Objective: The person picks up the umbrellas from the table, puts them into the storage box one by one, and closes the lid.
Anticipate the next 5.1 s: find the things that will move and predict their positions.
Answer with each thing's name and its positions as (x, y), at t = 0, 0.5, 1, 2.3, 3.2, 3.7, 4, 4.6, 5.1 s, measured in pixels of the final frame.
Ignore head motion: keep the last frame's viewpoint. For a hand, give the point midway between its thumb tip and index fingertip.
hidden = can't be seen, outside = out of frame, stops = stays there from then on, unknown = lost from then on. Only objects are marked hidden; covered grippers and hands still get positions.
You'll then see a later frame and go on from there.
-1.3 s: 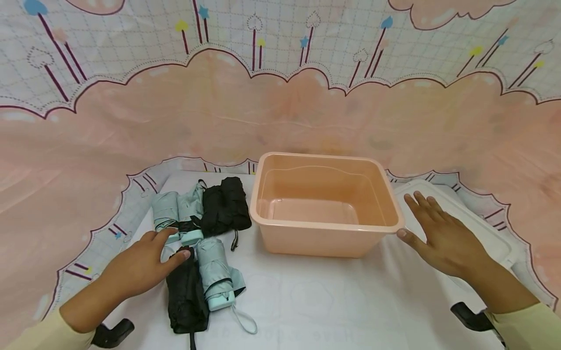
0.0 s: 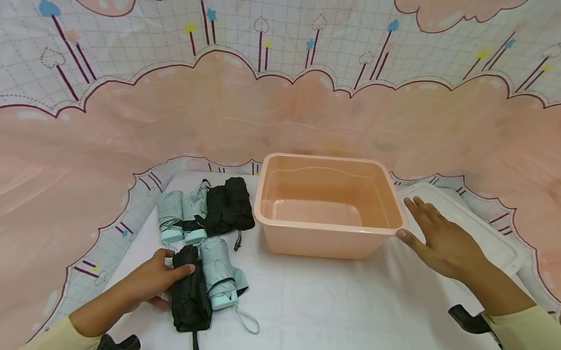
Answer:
black folded umbrella: (190, 290) (190, 289) (190, 289) (184, 266) (191, 231) (198, 219) (205, 216) (212, 207) (226, 198)
left hand: (179, 260) (177, 263) (178, 265) (172, 242) (180, 207) (186, 195) (191, 190) (200, 183) (215, 174)

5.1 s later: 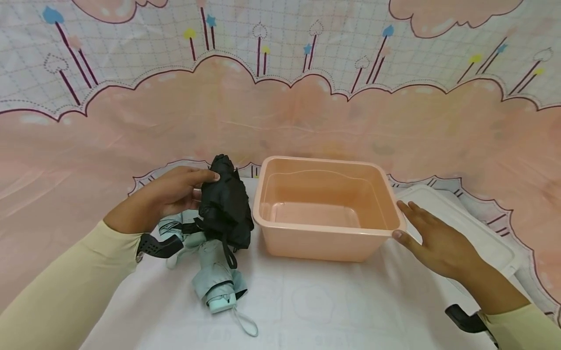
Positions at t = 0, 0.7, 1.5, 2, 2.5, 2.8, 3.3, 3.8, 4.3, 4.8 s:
black folded umbrella: (225, 200) (234, 194) (250, 184) (258, 186) (337, 216) stops
left hand: (214, 176) (226, 170) (239, 161) (249, 167) (244, 175) (238, 183) (223, 197) (211, 211) (196, 230) (189, 246)

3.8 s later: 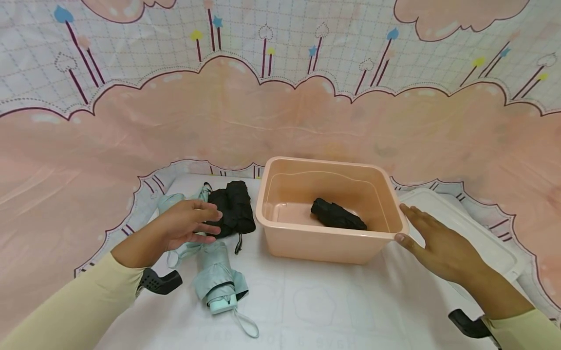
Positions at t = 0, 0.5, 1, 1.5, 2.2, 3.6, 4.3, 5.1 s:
light blue folded umbrella with loose canopy: (218, 277) (218, 277) (218, 277) (218, 277) (220, 275) (230, 272) (231, 271) (227, 256)
left hand: (215, 211) (200, 229) (193, 244) (190, 257) (203, 265) (217, 262) (219, 261) (214, 243)

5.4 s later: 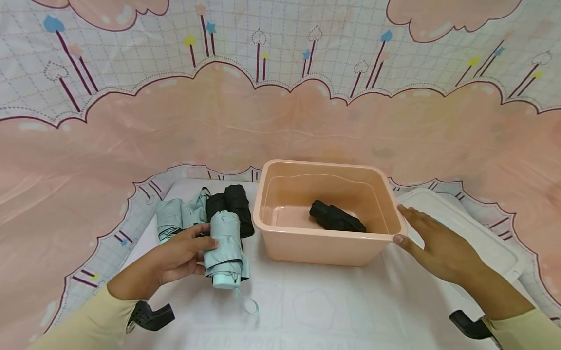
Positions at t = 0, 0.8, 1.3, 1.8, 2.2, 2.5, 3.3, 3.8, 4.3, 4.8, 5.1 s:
light blue folded umbrella with loose canopy: (225, 250) (230, 223) (237, 202) (254, 193) (258, 192) (261, 192) (305, 220) stops
left hand: (211, 234) (212, 202) (223, 184) (239, 174) (245, 173) (250, 173) (248, 176) (229, 190) (206, 199) (174, 199) (156, 206)

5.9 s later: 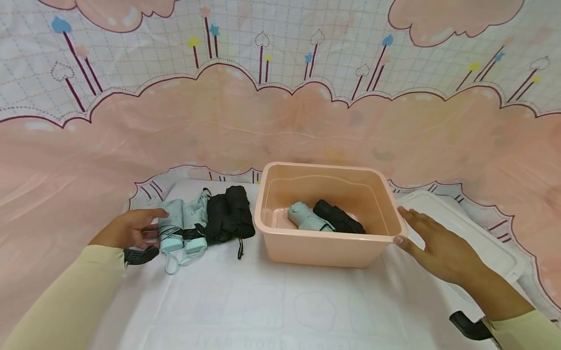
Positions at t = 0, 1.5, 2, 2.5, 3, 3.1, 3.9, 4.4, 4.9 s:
light blue folded umbrella: (171, 226) (167, 221) (171, 212) (191, 206) (217, 196) (222, 194) (251, 187) (261, 189) (280, 215)
left hand: (154, 215) (152, 212) (156, 200) (179, 191) (204, 181) (209, 179) (238, 172) (246, 174) (238, 176)

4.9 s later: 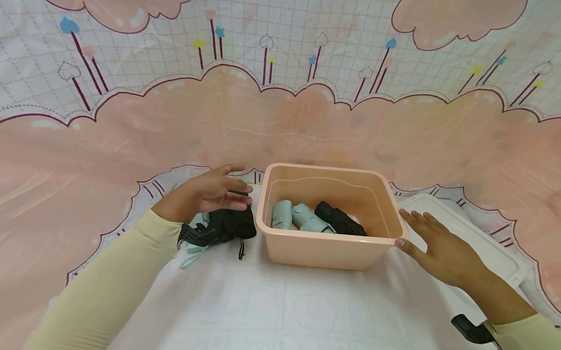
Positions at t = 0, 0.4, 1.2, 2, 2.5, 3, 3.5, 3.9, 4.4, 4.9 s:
light blue folded umbrella with black strap: (197, 228) (197, 228) (197, 228) (197, 228) (197, 221) (197, 221) (197, 221) (195, 223) (190, 211) (202, 198)
left hand: (241, 176) (224, 181) (193, 195) (175, 215) (184, 218) (186, 217) (186, 217) (183, 214) (178, 199) (191, 184)

